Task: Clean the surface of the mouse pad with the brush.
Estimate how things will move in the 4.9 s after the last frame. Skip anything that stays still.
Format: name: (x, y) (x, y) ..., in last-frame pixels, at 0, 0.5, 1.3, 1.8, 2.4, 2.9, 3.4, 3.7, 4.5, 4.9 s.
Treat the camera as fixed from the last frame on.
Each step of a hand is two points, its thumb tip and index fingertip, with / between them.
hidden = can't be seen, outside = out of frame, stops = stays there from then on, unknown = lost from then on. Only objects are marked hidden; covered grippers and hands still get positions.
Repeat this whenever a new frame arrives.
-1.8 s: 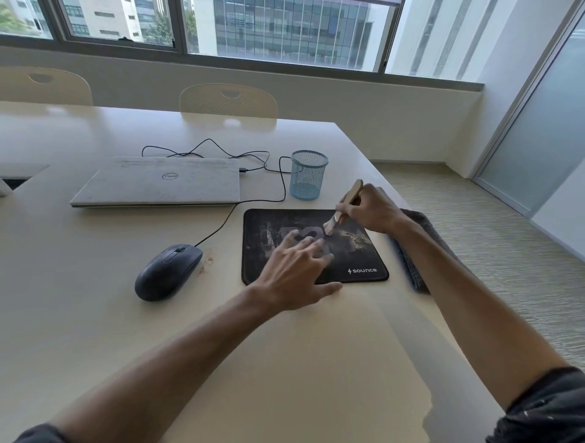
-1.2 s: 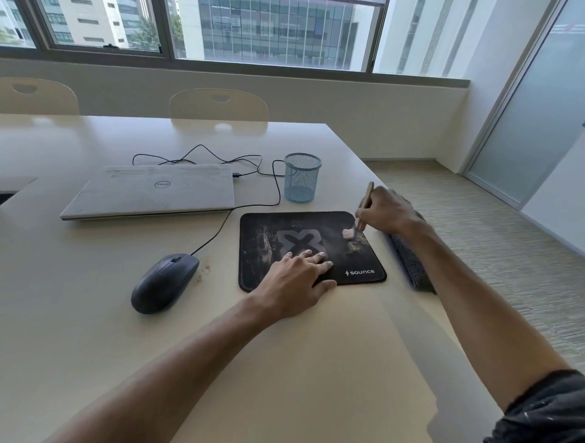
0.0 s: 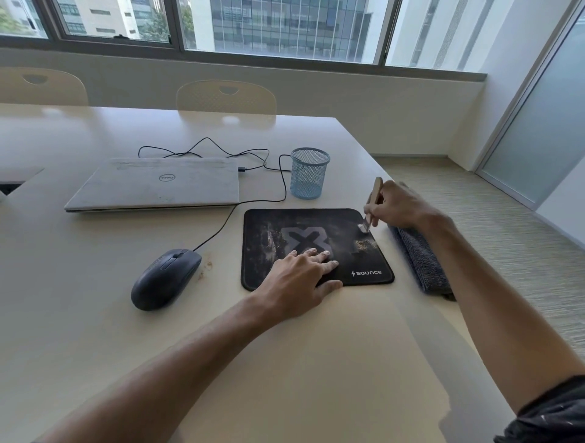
wooden-handled paintbrush: (372, 203) (363, 203) (373, 219) (384, 207) (388, 211) (388, 219) (396, 227) (394, 227) (394, 217) (362, 210)
right hand: (368, 209)/(376, 222) (358, 211)/(370, 220) (372, 221)/(381, 232) (381, 211)/(392, 222) (384, 216)/(392, 230) (384, 226)/(393, 240) (387, 230)/(399, 245) (388, 231)/(398, 246) (383, 216)/(388, 226) (361, 213)/(369, 220)

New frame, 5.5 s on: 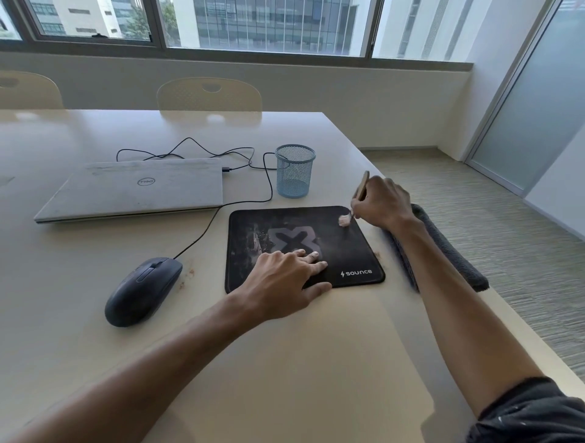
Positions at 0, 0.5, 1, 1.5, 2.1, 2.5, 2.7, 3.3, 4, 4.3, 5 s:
wooden-handled paintbrush: (357, 198) (352, 195) (349, 193) (366, 189) (337, 190) (324, 200) (321, 200) (322, 208) (323, 211) (319, 216) (332, 219)
left hand: (333, 279)/(331, 251) (334, 280)/(333, 252) (333, 278)/(333, 251) (333, 279)/(332, 252) (333, 280)/(331, 252) (333, 280)/(331, 253) (332, 280)/(331, 253) (335, 283)/(305, 269) stops
right hand: (353, 198)/(357, 203) (353, 202)/(355, 204) (351, 198)/(349, 201) (359, 194)/(363, 207) (331, 192)/(333, 202) (318, 200)/(321, 211) (315, 202)/(320, 213) (314, 212)/(323, 221) (314, 218)/(319, 227) (315, 224)/(319, 230) (331, 224)/(335, 228)

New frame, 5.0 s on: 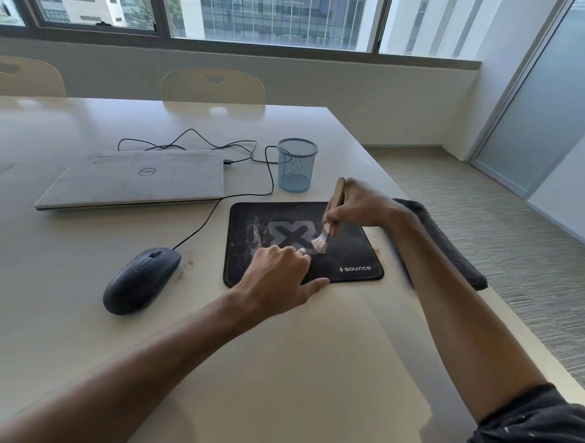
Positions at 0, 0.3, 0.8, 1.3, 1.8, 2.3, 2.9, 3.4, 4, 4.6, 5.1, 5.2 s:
wooden-handled paintbrush: (332, 214) (331, 206) (339, 201) (358, 196) (362, 200) (353, 193) (351, 188) (343, 193) (329, 191) (324, 207) (325, 203) (330, 208)
right hand: (331, 219)/(335, 223) (325, 213)/(336, 218) (336, 206)/(345, 211) (352, 203)/(357, 207) (352, 203)/(355, 210) (344, 199)/(349, 209) (342, 193)/(346, 203) (335, 199)/(337, 209) (321, 193)/(324, 204) (314, 208)/(323, 219) stops

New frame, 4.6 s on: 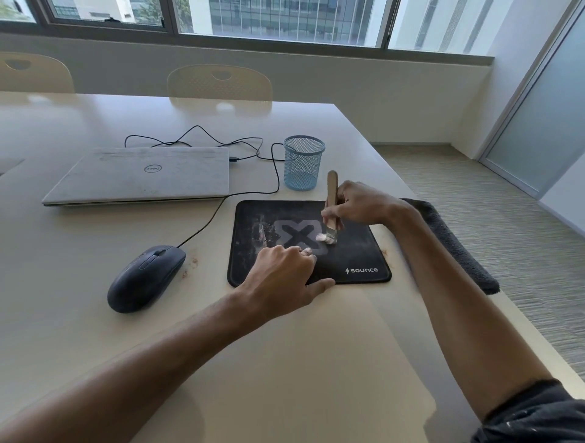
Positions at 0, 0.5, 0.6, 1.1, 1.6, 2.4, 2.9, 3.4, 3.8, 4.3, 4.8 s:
wooden-handled paintbrush: (331, 206) (332, 202) (337, 207) (339, 212) (361, 212) (363, 220) (376, 201) (371, 183) (374, 186) (371, 184) (383, 202)
left hand: (339, 279)/(311, 262) (339, 279)/(311, 262) (338, 280)/(311, 261) (339, 279)/(310, 261) (339, 279)/(309, 261) (339, 280)/(310, 262) (347, 280)/(302, 275) stops
right hand: (321, 207)/(329, 218) (324, 205)/(330, 216) (324, 208)/(330, 219) (334, 218)/(342, 225) (358, 219)/(362, 226) (358, 227)/(360, 232) (368, 211)/(374, 221) (366, 191)/(367, 200) (366, 196)/(370, 204) (363, 190)/(369, 202) (373, 206)/(377, 218)

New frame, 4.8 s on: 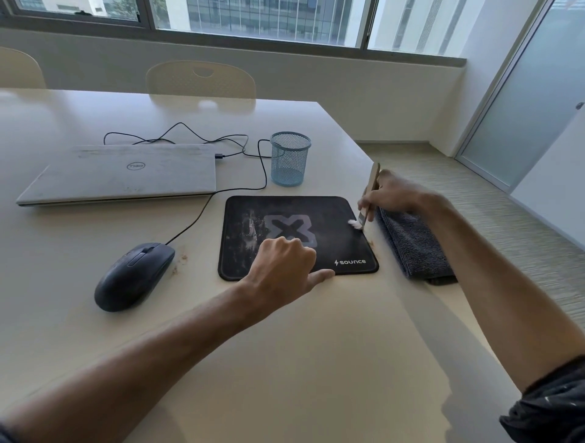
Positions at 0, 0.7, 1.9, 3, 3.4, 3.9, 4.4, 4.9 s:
wooden-handled paintbrush: (368, 195) (373, 198) (381, 216) (387, 226) (390, 230) (389, 220) (375, 193) (359, 173)
right hand: (359, 200)/(363, 211) (364, 201)/(373, 217) (371, 219)/(381, 233) (374, 224)/(385, 242) (374, 229)/(383, 244) (374, 222)/(379, 235) (365, 191)/(361, 197) (353, 179)/(355, 189)

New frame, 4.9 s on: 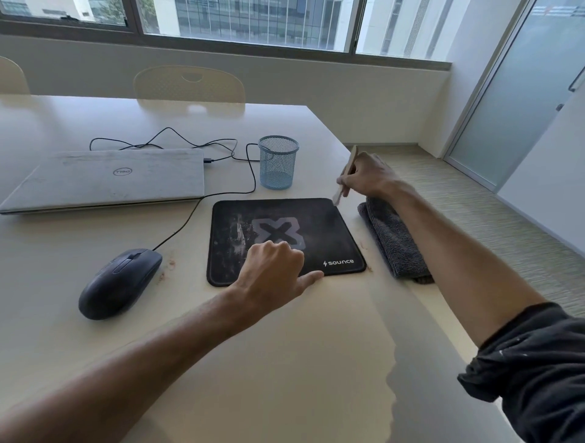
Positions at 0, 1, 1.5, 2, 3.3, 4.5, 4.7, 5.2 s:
wooden-handled paintbrush: (346, 175) (348, 188) (353, 203) (361, 210) (371, 217) (347, 236) (344, 233) (327, 205)
left hand: (328, 267)/(287, 269) (330, 270)/(286, 271) (328, 270)/(285, 273) (324, 272)/(282, 274) (325, 269)/(292, 257) (314, 264)/(306, 239) (311, 260)/(304, 243) (302, 263)/(271, 227)
right hand: (341, 181)/(343, 191) (342, 196)/(345, 204) (346, 205)/(352, 216) (353, 215)/(363, 230) (356, 220)/(357, 232) (332, 232)/(330, 238) (328, 233)/(326, 233) (325, 207)/(328, 200)

